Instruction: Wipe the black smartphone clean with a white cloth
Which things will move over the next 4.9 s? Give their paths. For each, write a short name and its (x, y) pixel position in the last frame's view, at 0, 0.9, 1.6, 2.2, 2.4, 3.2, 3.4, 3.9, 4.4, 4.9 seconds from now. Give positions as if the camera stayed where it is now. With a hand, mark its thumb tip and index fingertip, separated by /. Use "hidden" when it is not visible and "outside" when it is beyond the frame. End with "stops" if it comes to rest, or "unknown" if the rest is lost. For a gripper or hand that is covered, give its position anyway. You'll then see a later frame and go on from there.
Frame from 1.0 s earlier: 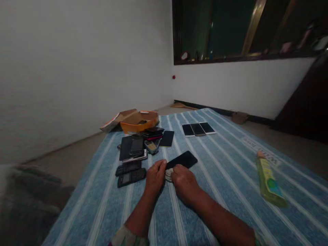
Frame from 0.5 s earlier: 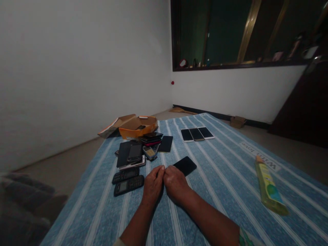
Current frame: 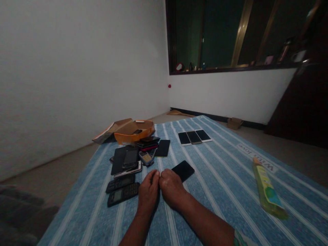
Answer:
white cloth: hidden (161, 176) (171, 166) (172, 166) (175, 164) (165, 173) (172, 166) stops
black smartphone: (179, 174) (179, 174) (174, 179) stops
left hand: (159, 173)/(160, 172) (158, 172)/(159, 172) (159, 173)/(160, 172) (160, 174)/(161, 174) (160, 174)/(162, 174) (161, 174)/(163, 174) (161, 175)/(162, 175) (161, 175)/(162, 174) (163, 176)/(162, 174) (171, 193)/(165, 172)
right hand: (160, 181)/(159, 181) (163, 177)/(163, 179) (179, 168)/(175, 171) (180, 168)/(176, 170) (182, 166)/(178, 169) (172, 174)/(168, 177) (180, 168)/(176, 171) stops

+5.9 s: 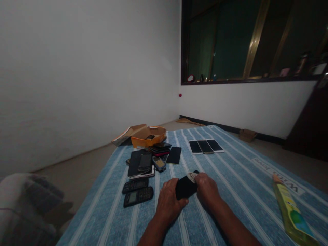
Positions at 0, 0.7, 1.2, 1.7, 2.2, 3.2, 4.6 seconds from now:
white cloth: (192, 177) (187, 173) (191, 178) (194, 181) (187, 172) (194, 182) (193, 186)
right hand: (201, 182)/(196, 184) (196, 178)/(191, 179) (200, 184)/(194, 185) (203, 188)/(196, 187) (196, 176)/(191, 177) (205, 189)/(197, 188) (203, 192)/(195, 191)

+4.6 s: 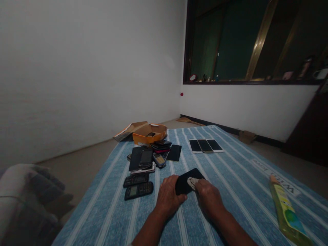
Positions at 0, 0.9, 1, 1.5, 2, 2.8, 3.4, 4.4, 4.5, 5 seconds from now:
white cloth: (192, 182) (190, 185) (195, 183) (182, 192) (190, 186) (179, 195) (193, 183) (183, 191) (182, 192) (180, 195)
left hand: (182, 197)/(181, 181) (178, 203)/(180, 179) (178, 203)/(180, 179) (177, 204)/(180, 179) (177, 203)/(181, 179) (174, 203)/(180, 179) stops
right hand: (202, 189)/(194, 187) (199, 191)/(192, 191) (204, 188)/(196, 188) (189, 197)/(183, 196) (198, 190)/(193, 193) (187, 199)/(181, 198) (201, 188)/(195, 190) (191, 196)/(186, 196) (190, 197)/(184, 197) (188, 200)/(182, 199)

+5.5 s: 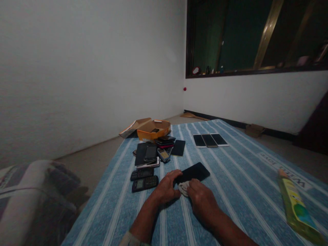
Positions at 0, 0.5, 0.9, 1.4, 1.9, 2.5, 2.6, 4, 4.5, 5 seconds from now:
white cloth: (184, 188) (185, 184) (187, 183) (186, 184) (190, 180) (198, 175) (194, 177) stops
right hand: (192, 192)/(187, 192) (193, 190)/(187, 188) (196, 188)/(189, 187) (195, 190)/(188, 188) (198, 185)/(193, 186) (205, 180)/(200, 181) (202, 182)/(197, 183) (204, 180)/(198, 180) stops

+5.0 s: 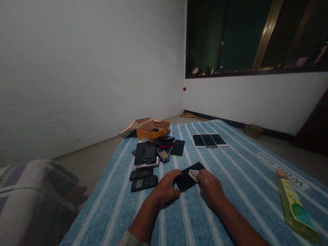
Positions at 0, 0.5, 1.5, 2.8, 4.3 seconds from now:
white cloth: (194, 175) (191, 176) (185, 165) (184, 172) (176, 181)
right hand: (202, 181)/(195, 178) (200, 181)/(193, 180) (191, 169)/(188, 170) (191, 177)/(187, 178) (180, 188)/(177, 189)

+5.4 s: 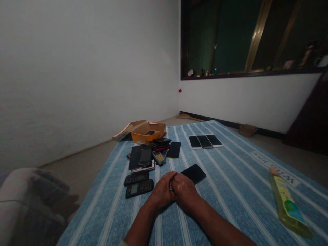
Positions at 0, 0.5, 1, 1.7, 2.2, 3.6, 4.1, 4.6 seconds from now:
white cloth: (171, 186) (172, 185) (174, 189) (173, 187) (175, 190) (174, 188) (175, 189) (179, 185)
left hand: (178, 196)/(179, 174) (178, 195)/(179, 175) (179, 199)/(180, 176) (178, 199)/(180, 177) (180, 202)/(181, 178) (171, 185)/(177, 185) (175, 179)/(179, 181) (176, 182)/(180, 183)
right hand: (173, 186)/(169, 183) (176, 189)/(172, 187) (181, 197)/(178, 193) (179, 193)/(175, 192) (183, 198)/(179, 193) (182, 195)/(177, 195) (182, 193)/(177, 193) (186, 190)/(182, 192)

